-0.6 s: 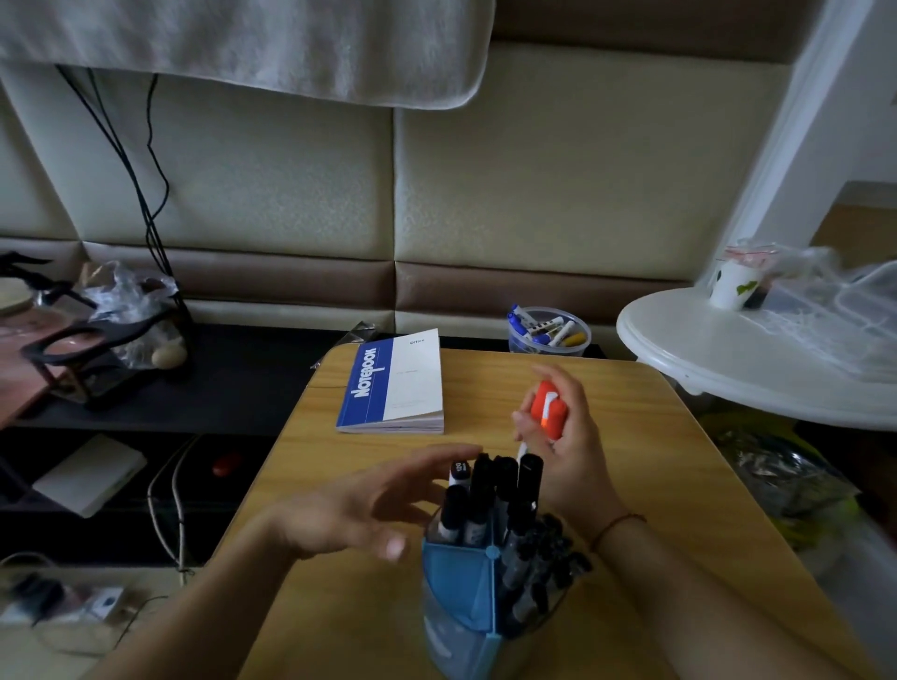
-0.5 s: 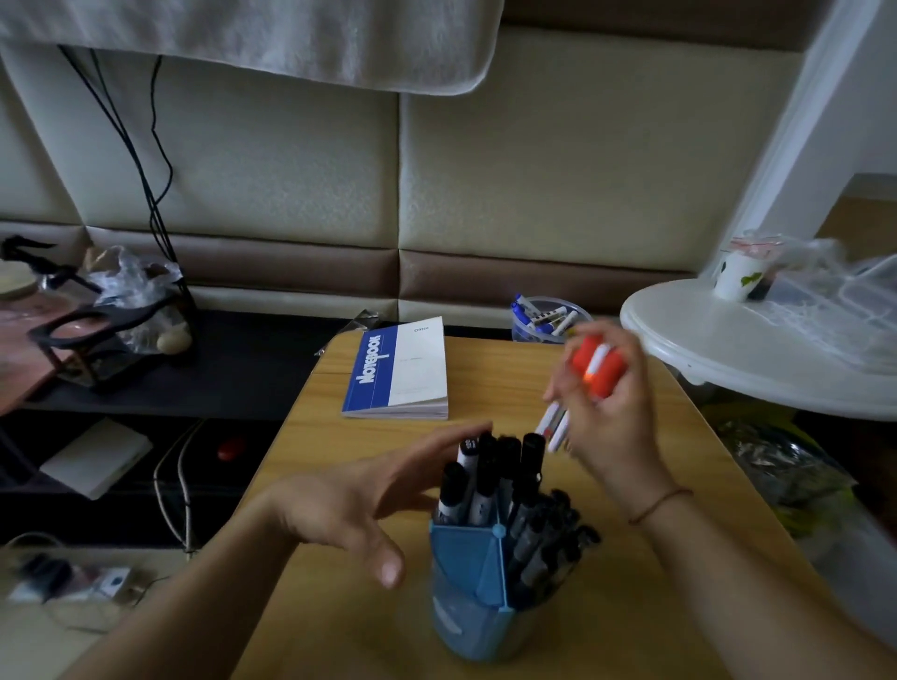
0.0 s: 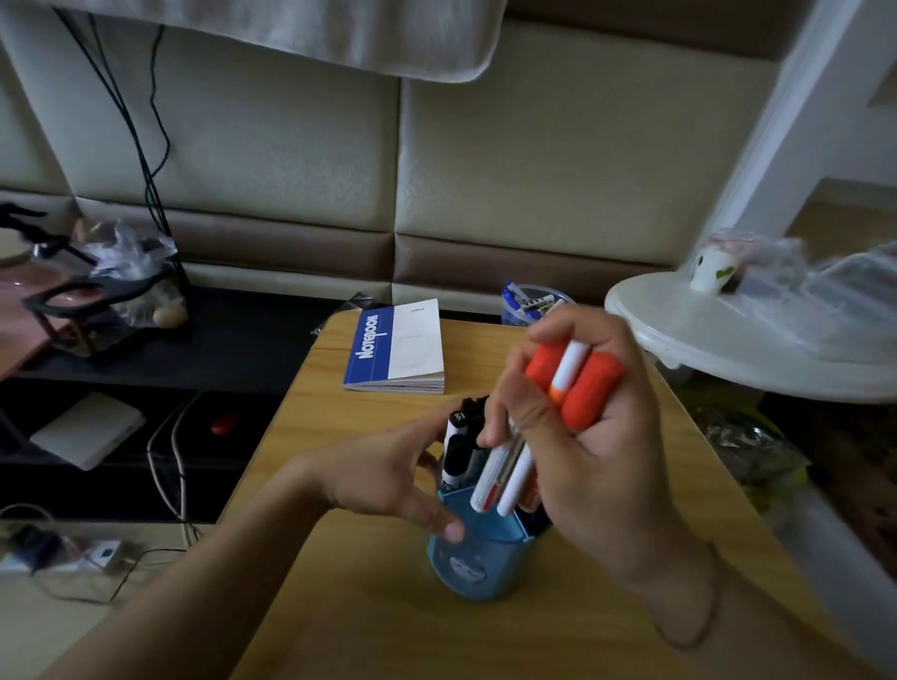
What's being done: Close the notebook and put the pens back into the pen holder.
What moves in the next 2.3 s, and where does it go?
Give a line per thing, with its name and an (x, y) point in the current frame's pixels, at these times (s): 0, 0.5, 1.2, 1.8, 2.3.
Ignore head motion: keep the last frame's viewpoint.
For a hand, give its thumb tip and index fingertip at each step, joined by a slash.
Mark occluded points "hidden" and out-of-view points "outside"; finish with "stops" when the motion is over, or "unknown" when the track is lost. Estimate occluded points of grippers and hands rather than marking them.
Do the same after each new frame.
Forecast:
bunch of red-capped markers and white pens: (544, 425) (479, 444) (498, 518) (530, 450) (537, 323)
blue pen holder with black pens: (485, 530) (478, 542) (487, 533) (528, 466) (534, 343)
blue and white notebook: (398, 346) (398, 346) (398, 346) (398, 346) (453, 347)
left hand: (459, 525)/(499, 424) (473, 523)/(494, 441) (451, 528)/(486, 400) (428, 450)/(441, 367) (461, 391)/(465, 364)
right hand: (503, 372)/(524, 339) (409, 430)/(424, 391) (523, 403)/(527, 402) (500, 498)/(561, 400) (511, 352)/(560, 301)

